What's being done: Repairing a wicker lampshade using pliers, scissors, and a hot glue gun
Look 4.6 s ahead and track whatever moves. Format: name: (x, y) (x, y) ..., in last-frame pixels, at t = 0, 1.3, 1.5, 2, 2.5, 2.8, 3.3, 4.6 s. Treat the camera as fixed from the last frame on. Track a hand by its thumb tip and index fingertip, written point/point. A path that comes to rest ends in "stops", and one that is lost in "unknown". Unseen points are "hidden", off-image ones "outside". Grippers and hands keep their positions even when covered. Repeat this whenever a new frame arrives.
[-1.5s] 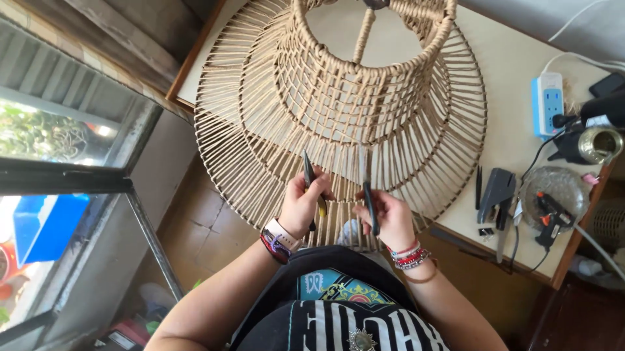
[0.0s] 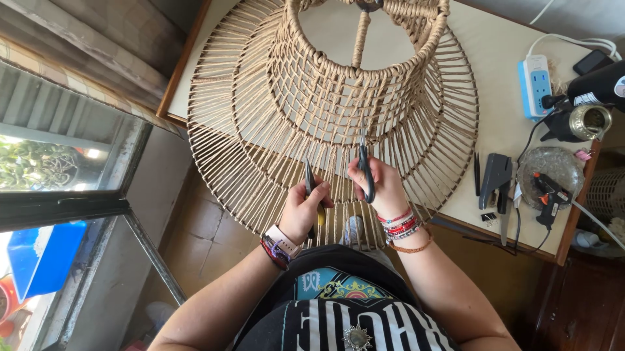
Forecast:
yellow and black needle-nose pliers: (313, 195) (453, 208) (448, 198) (405, 190) (365, 187) (358, 176) (362, 174) (374, 178)
black-handled scissors: (365, 168) (462, 195) (479, 183) (464, 199) stops
left hand: (328, 184)/(331, 194) (458, 200)/(461, 186) (458, 190)/(459, 178) (414, 187)/(411, 178) (319, 154)/(326, 155) (324, 167)/(330, 170) (316, 176)/(321, 180) (292, 140)/(290, 124)
right hand: (348, 166)/(350, 168) (452, 212)/(465, 206) (463, 201)/(472, 196) (381, 221)/(386, 221) (360, 210)/(360, 198) (352, 200)/(362, 176) (352, 179)/(357, 180) (357, 190)/(359, 184)

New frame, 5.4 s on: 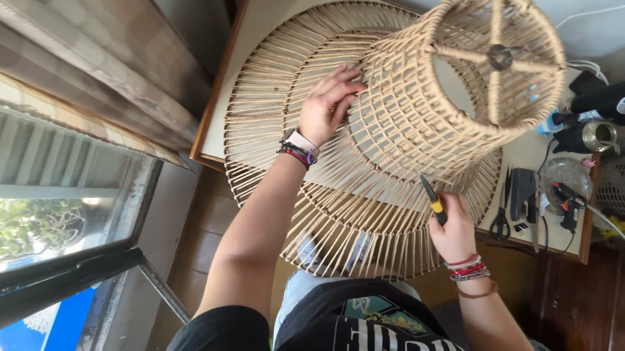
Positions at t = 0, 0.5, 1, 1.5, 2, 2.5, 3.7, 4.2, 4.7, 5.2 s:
yellow and black needle-nose pliers: (436, 203) (436, 203) (434, 203) (395, 223) (330, 190) (352, 180) (355, 161) (354, 161) (383, 218) (465, 208)
left hand: (356, 96)/(366, 89) (353, 107)/(362, 86) (360, 133)/(358, 99) (333, 115)/(338, 108) (349, 83)/(359, 77) (361, 84)/(359, 83) (365, 90)/(352, 93) (364, 101)/(358, 100) (345, 158)/(363, 113) (395, 204)/(406, 174)
right hand: (437, 217)/(436, 196) (438, 212)/(434, 202) (436, 215)/(435, 198) (391, 241)/(390, 223) (317, 195)/(316, 198) (351, 177)/(362, 154) (362, 163)/(369, 136) (362, 160)/(369, 134) (377, 217)/(387, 188) (447, 194)/(455, 186)

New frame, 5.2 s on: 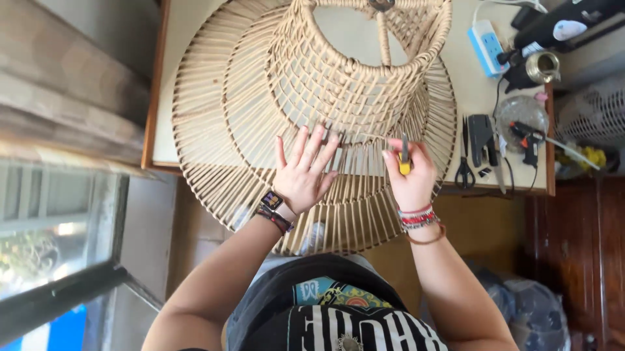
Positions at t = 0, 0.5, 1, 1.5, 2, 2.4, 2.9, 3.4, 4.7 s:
yellow and black needle-nose pliers: (404, 161) (398, 142) (414, 187) (403, 169) (378, 163) (370, 162) (372, 162) (371, 162) (411, 166)
left hand: (337, 171)/(337, 139) (349, 179)/(354, 156) (427, 172)/(428, 164) (400, 158)/(394, 149) (363, 138)/(362, 134) (362, 135)/(359, 137) (362, 136)/(360, 138) (366, 137)/(361, 138) (423, 177)/(419, 150)
right hand: (385, 151)/(390, 142) (375, 136)/(381, 132) (398, 196)/(396, 186) (411, 194)/(398, 185) (387, 186)/(390, 158) (376, 180)/(381, 159) (378, 178)/(383, 160) (373, 179)/(377, 164) (398, 185)/(407, 172)

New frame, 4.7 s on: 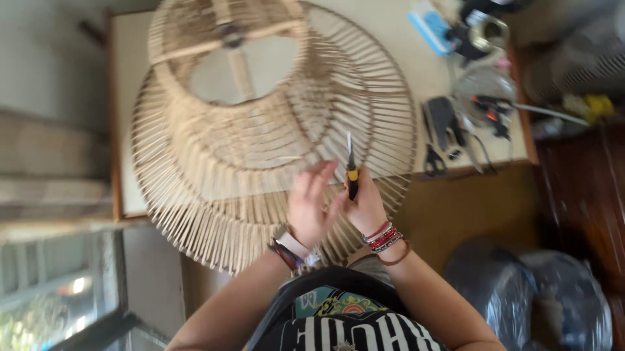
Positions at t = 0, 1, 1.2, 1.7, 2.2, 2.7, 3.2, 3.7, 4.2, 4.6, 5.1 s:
yellow and black needle-nose pliers: (352, 172) (429, 122) (436, 121) stops
long thin wicker strand: hidden hidden hidden (575, 302) (575, 291) (613, 248) (577, 226) (577, 215) (590, 235) (557, 261) (550, 256)
left hand: (344, 188)/(334, 161) (431, 121)/(419, 118) (495, 157)/(504, 144) (590, 313)/(593, 304) (571, 287)/(578, 283) (542, 224)/(529, 224) (497, 220)/(484, 223) (518, 215)/(516, 215) (525, 244)/(520, 235) outside/(611, 254) (619, 258)/(606, 252)
right hand: (341, 193)/(348, 179) (530, 235)/(552, 211) (557, 261)/(581, 245) (536, 300)/(542, 309) (561, 296)/(551, 296) outside outside outside outside outside outside

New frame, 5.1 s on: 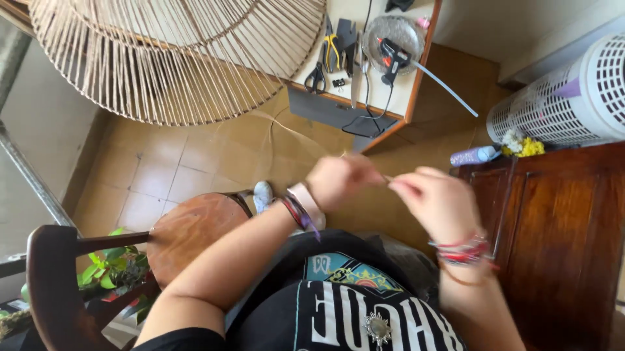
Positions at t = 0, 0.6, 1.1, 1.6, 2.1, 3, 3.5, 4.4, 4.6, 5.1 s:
black-handled scissors: (317, 72) (317, 72) (317, 72) (317, 72) (317, 72) (317, 81) (370, 96) (498, 210) (506, 209) (524, 207)
long thin wicker strand: (312, 144) (377, 154) (363, 143) (366, 146) (352, 137) (291, 87) (347, 121) (425, 213) (431, 208) (415, 188)
left hand: (378, 178)/(376, 174) (288, 152)/(297, 142) (291, 156)/(294, 145) (300, 139)/(294, 140) (322, 142)/(319, 145) (273, 85)/(278, 93) (324, 115)/(330, 118) (404, 214)/(421, 213) (396, 208)/(412, 208) (375, 188)/(383, 189)
right hand: (393, 187)/(397, 182) (464, 174)/(466, 172) (456, 163)/(458, 162) (432, 158)/(435, 158) (402, 132)/(400, 132) (315, 87)/(324, 79) (362, 102)/(369, 81) (466, 205)/(478, 200) (481, 204)/(489, 198) (501, 199)/(510, 197)

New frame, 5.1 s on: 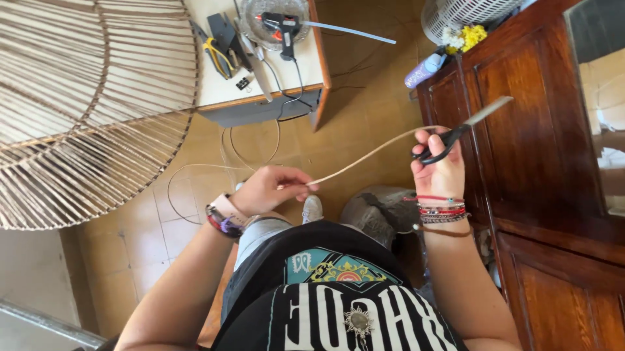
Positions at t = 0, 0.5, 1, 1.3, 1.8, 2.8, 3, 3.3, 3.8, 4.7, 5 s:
yellow and black needle-nose pliers: (213, 51) (213, 51) (213, 51) (213, 51) (213, 51) (213, 51) (213, 51) (207, 13) (179, 15) (220, 31) (215, 29)
black-handled scissors: (459, 132) (418, 129) (385, 187) (381, 182) (352, 139) (280, 80) stops
long thin wicker strand: (347, 168) (344, 163) (351, 160) (279, 177) (221, 156) (165, 70) (149, 62) (117, 38) (106, 41) (176, 55) (177, 51)
left hand: (306, 190)/(316, 185) (320, 186)/(324, 180) (345, 171)/(349, 165) (364, 177)/(370, 172) (315, 139)/(320, 133) (161, 56)/(178, 58) (146, 54)/(164, 53) (121, 43)/(140, 41) (110, 39)/(130, 32) (169, 41)/(184, 38) (169, 37)/(184, 37)
right hand: (432, 136)/(440, 129) (395, 143)/(399, 135) (378, 215)/(377, 201) (370, 206)/(375, 196) (334, 163)/(343, 150) (226, 76)/(223, 38) (220, 52)/(218, 34) (219, 38)/(211, 25) (198, 38)/(169, 18) (255, 29)/(227, 14) (251, 28)/(221, 14)

